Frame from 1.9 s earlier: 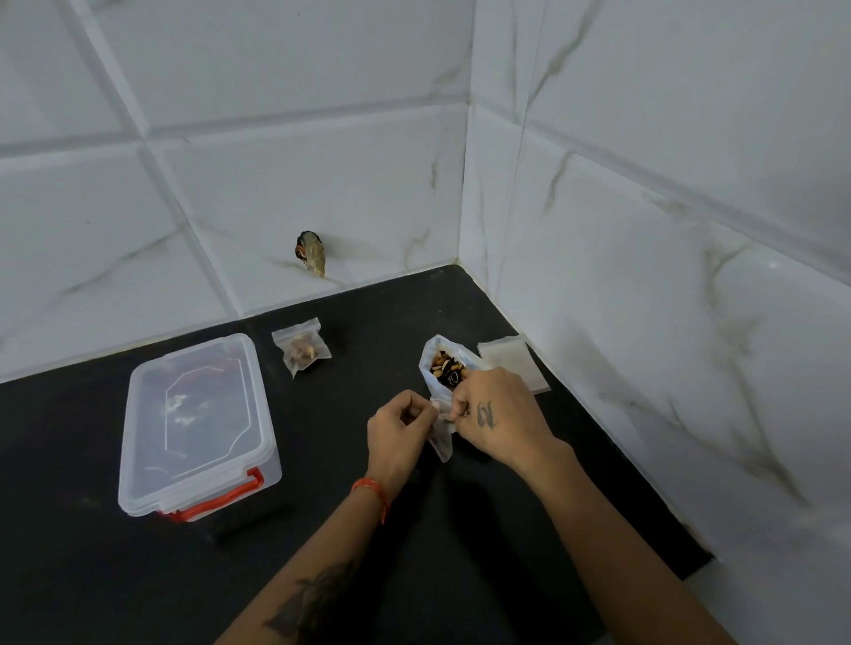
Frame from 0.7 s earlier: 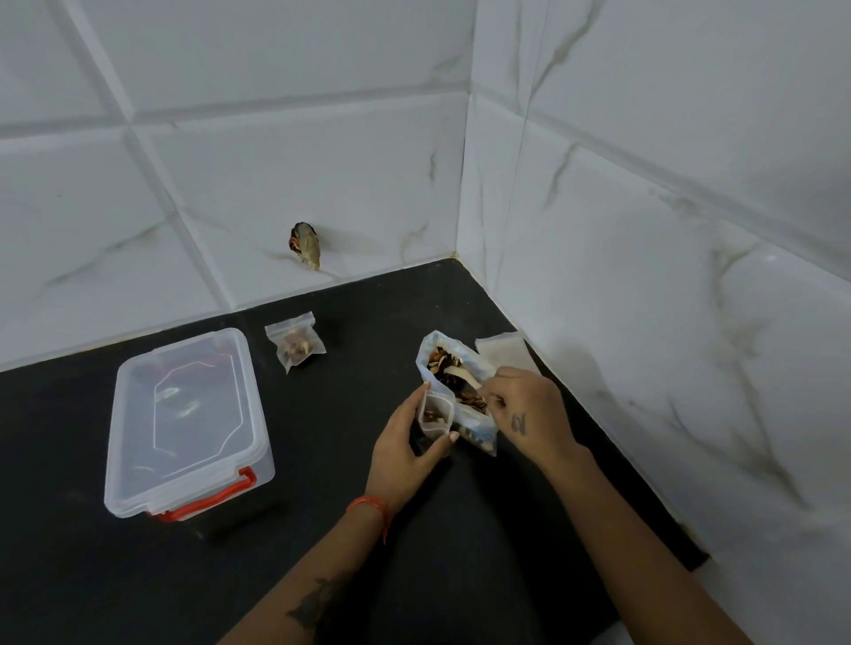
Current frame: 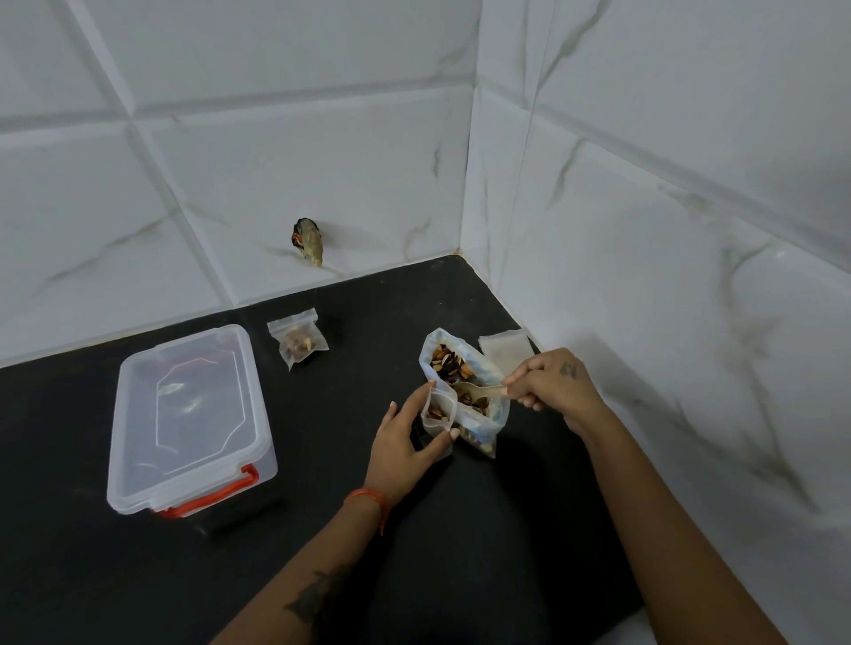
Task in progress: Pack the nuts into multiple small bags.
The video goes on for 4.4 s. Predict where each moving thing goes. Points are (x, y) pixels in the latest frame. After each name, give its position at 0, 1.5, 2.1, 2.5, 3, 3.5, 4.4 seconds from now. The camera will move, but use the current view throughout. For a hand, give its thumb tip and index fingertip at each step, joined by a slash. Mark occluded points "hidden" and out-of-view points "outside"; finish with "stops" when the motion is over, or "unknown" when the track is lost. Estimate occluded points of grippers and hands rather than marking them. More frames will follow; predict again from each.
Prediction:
small clear zip bag: (439, 416) (431, 420) (429, 419) (424, 424) (424, 428) (423, 441) (406, 464)
small wooden spoon: (485, 391) (460, 393) (490, 368) (482, 395) stops
left hand: (453, 427)/(434, 379) (452, 426)/(430, 377) (450, 427)/(426, 382) (447, 427)/(424, 388) (434, 447)/(413, 383) (420, 444)/(411, 409) (386, 435)/(393, 436)
right hand: (508, 394)/(507, 389) (478, 411)/(476, 411) (510, 373)/(512, 369) (490, 394)/(514, 371) (437, 403)/(438, 398) (437, 407)/(431, 388) (403, 433)/(403, 429)

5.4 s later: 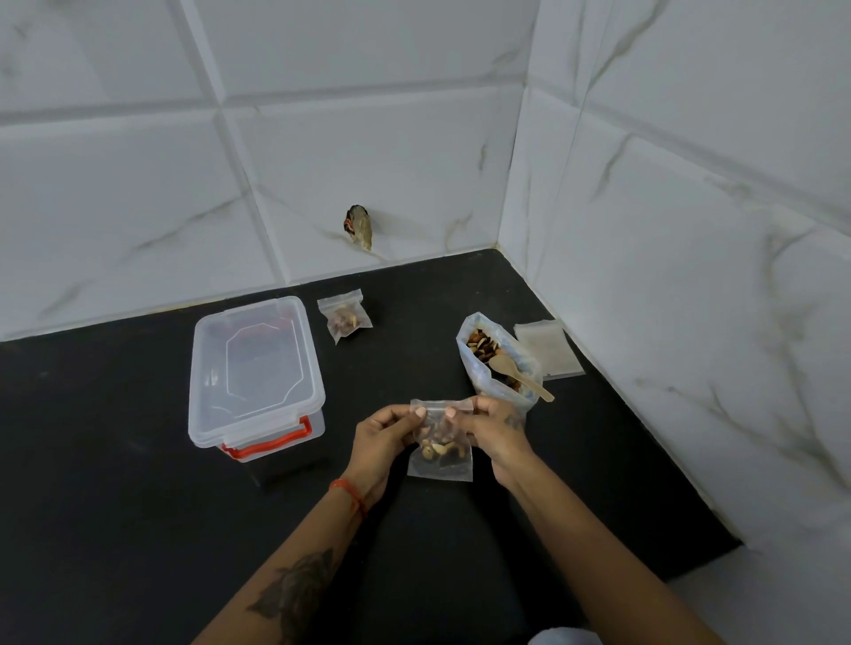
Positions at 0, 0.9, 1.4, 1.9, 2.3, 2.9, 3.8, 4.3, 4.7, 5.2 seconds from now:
small clear zip bag: (440, 442) (434, 440) (429, 422) (431, 399) (397, 304) (351, 326) (364, 329) stops
small clear zip bag: hidden hidden hidden hidden hidden hidden (541, 350) (549, 354) (546, 333) (461, 334)
left hand: (425, 416)/(428, 416) (415, 407)/(423, 418) (405, 396)/(414, 403) (395, 366)/(400, 374) (411, 367)/(368, 344) (405, 384)/(385, 378) (489, 408)/(454, 368) (491, 411)/(456, 361) (477, 401)/(455, 363) (490, 336)/(486, 341)
right hand: (445, 414)/(446, 411) (447, 405)/(443, 410) (437, 445)/(445, 420) (441, 420)/(441, 407) (411, 324)/(409, 316) (369, 341)/(372, 334) (549, 316)/(533, 297) (550, 328)/(543, 324) (559, 306)/(549, 304) (486, 354)/(493, 346)

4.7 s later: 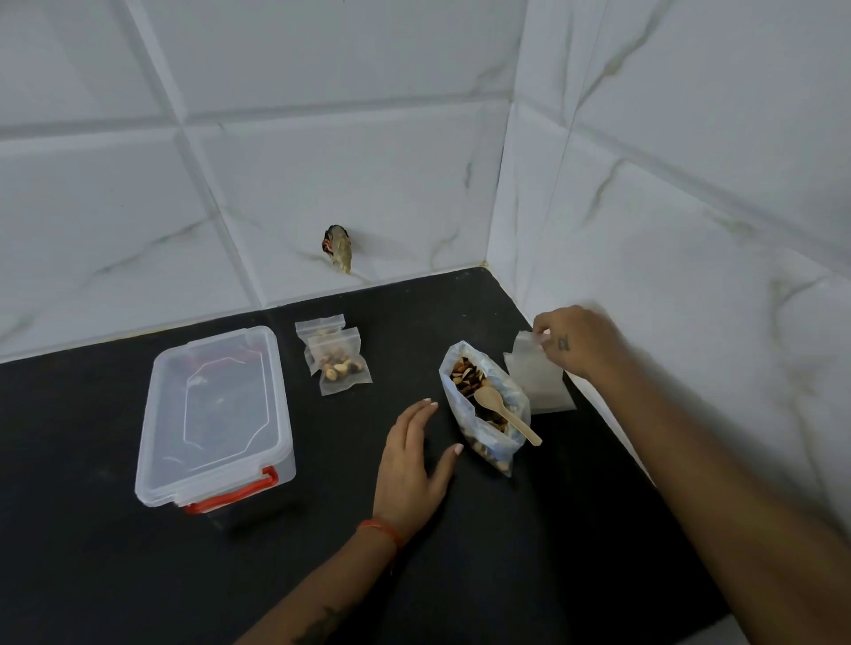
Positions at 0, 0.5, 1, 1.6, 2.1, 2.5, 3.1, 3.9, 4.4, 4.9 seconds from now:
small clear zip bag: (535, 364) (440, 374) (457, 431) (441, 451) (453, 420) (449, 423) (450, 423) (445, 429) (447, 425) (454, 420)
small wooden spoon: (505, 414) hidden hidden hidden hidden hidden hidden (502, 397) stops
left hand: (459, 444)/(436, 400) (471, 378)/(467, 382) (445, 394)/(442, 407) (451, 397)/(441, 408) (476, 447)/(455, 365) (478, 449)/(461, 373) (478, 452)/(459, 377) (468, 454)/(439, 396) (465, 446)/(440, 394) (473, 436)/(453, 398)
right hand: (548, 336)/(538, 332) (468, 394)/(476, 386) (449, 410)/(451, 410) (459, 412)/(449, 403) (449, 413)/(450, 406) (457, 420)/(449, 422) (447, 428)/(453, 425) (527, 409)/(528, 422) (518, 408)/(523, 415) (513, 408)/(511, 414)

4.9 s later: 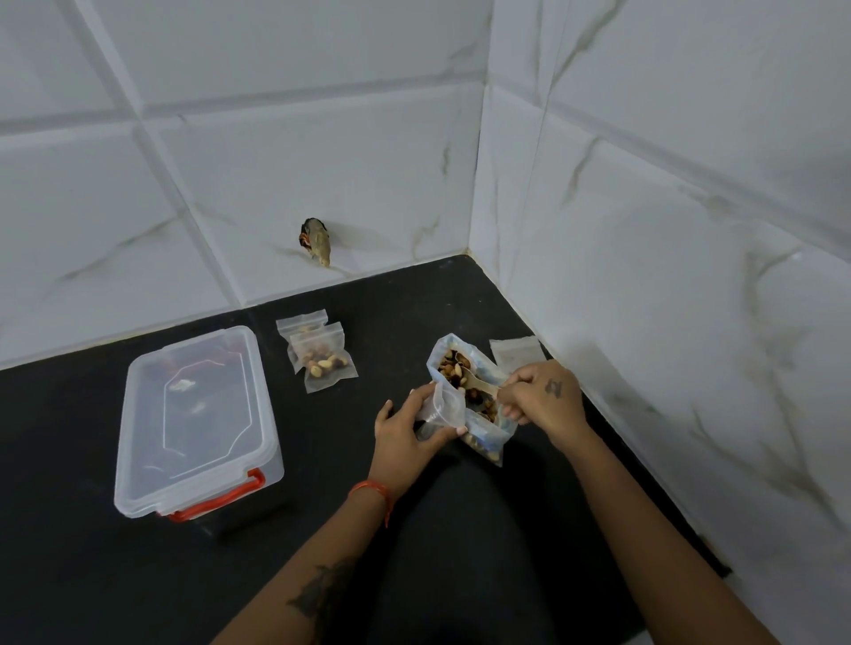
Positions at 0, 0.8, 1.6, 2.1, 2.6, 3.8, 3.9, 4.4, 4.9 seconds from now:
small clear zip bag: (441, 411) (433, 406) (432, 409) (437, 414) (440, 415) (424, 408) (424, 407) (426, 404) (435, 414)
small wooden spoon: (487, 387) (496, 385) (484, 379) (500, 395) (484, 406) (450, 409) (456, 399) (464, 400) (488, 370)
right hand: (500, 395)/(498, 401) (531, 401)/(532, 405) (515, 390)/(510, 385) (511, 398)/(513, 406) (497, 418)/(495, 419) (463, 416)/(462, 419) (473, 404)/(471, 406) (486, 413)/(490, 419) (509, 379)/(506, 384)

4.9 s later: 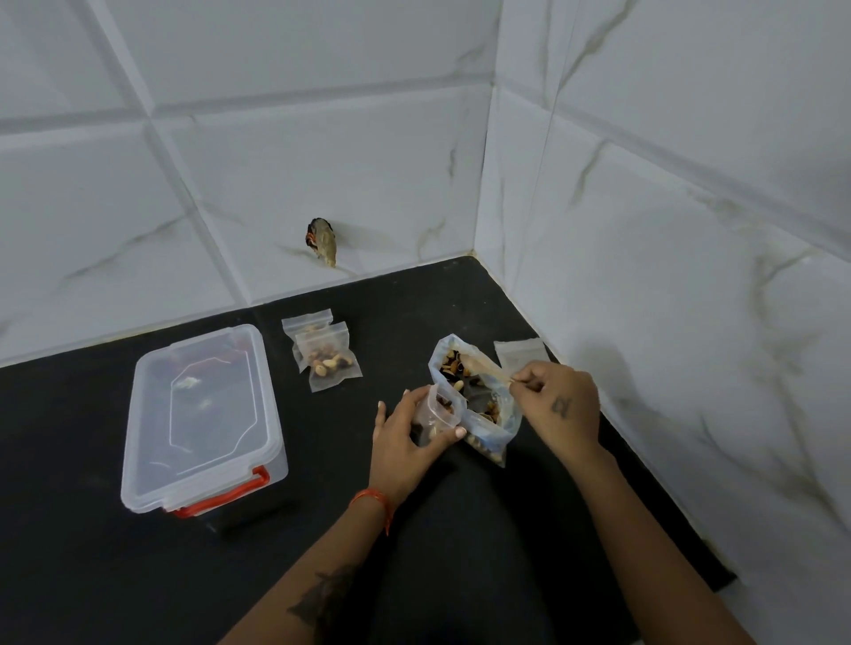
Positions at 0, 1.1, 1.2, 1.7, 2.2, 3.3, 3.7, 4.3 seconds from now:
small clear zip bag: (439, 415) (443, 417) (443, 417) (427, 409) (422, 412) (420, 420) stops
small wooden spoon: (492, 371) (485, 400) (486, 400) (497, 387) (444, 408) (443, 414) (434, 427) (432, 425)
left hand: (463, 425)/(440, 388) (466, 431)/(448, 392) (465, 430)/(448, 391) (459, 418)/(439, 383) (457, 421)/(439, 390) (459, 435)/(439, 409) (456, 429)/(443, 413) (452, 436)/(428, 416)
right hand: (513, 380)/(510, 385) (493, 409)/(492, 409) (496, 410)/(496, 410) (521, 406)/(522, 408) (459, 407)/(456, 405) (454, 413)/(449, 409) (435, 416)/(419, 406) (438, 413)/(420, 402)

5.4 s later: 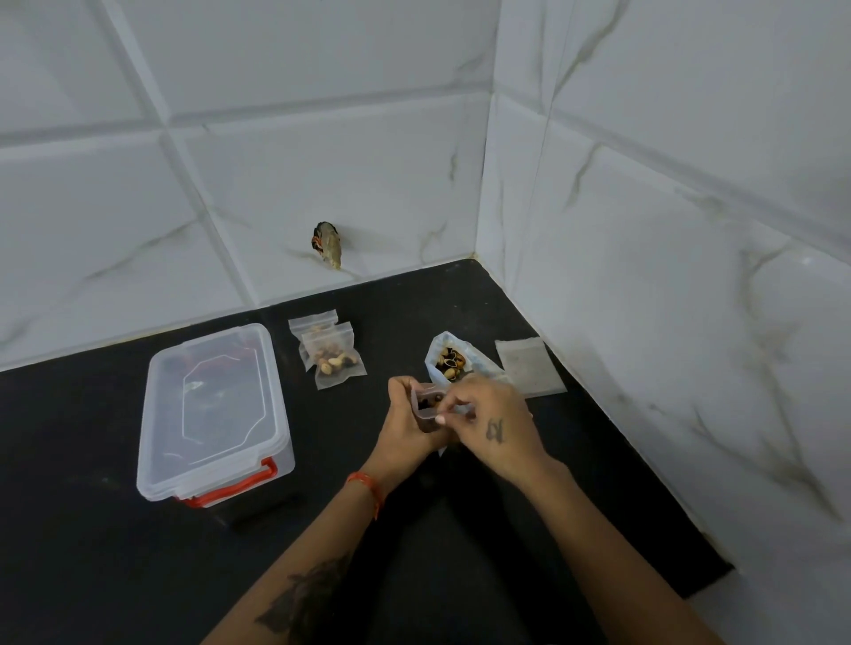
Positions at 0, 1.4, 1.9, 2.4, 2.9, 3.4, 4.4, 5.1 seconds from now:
small clear zip bag: (431, 404) (418, 458) (416, 458) (414, 455) (416, 456) (415, 457) (410, 452) (413, 460)
left hand: (460, 432)/(427, 390) (408, 433)/(415, 434) (405, 432)/(412, 432) (402, 428)/(407, 434) (399, 429)/(405, 427) (399, 428)/(405, 437) (391, 428)/(398, 431) (383, 430)/(392, 433)
right hand: (433, 413)/(433, 402) (430, 427)/(425, 433) (419, 427)/(419, 429) (419, 417)/(414, 424) (416, 427)/(415, 427) (418, 429)/(415, 432) (414, 436)/(422, 424) (435, 477)/(432, 462)

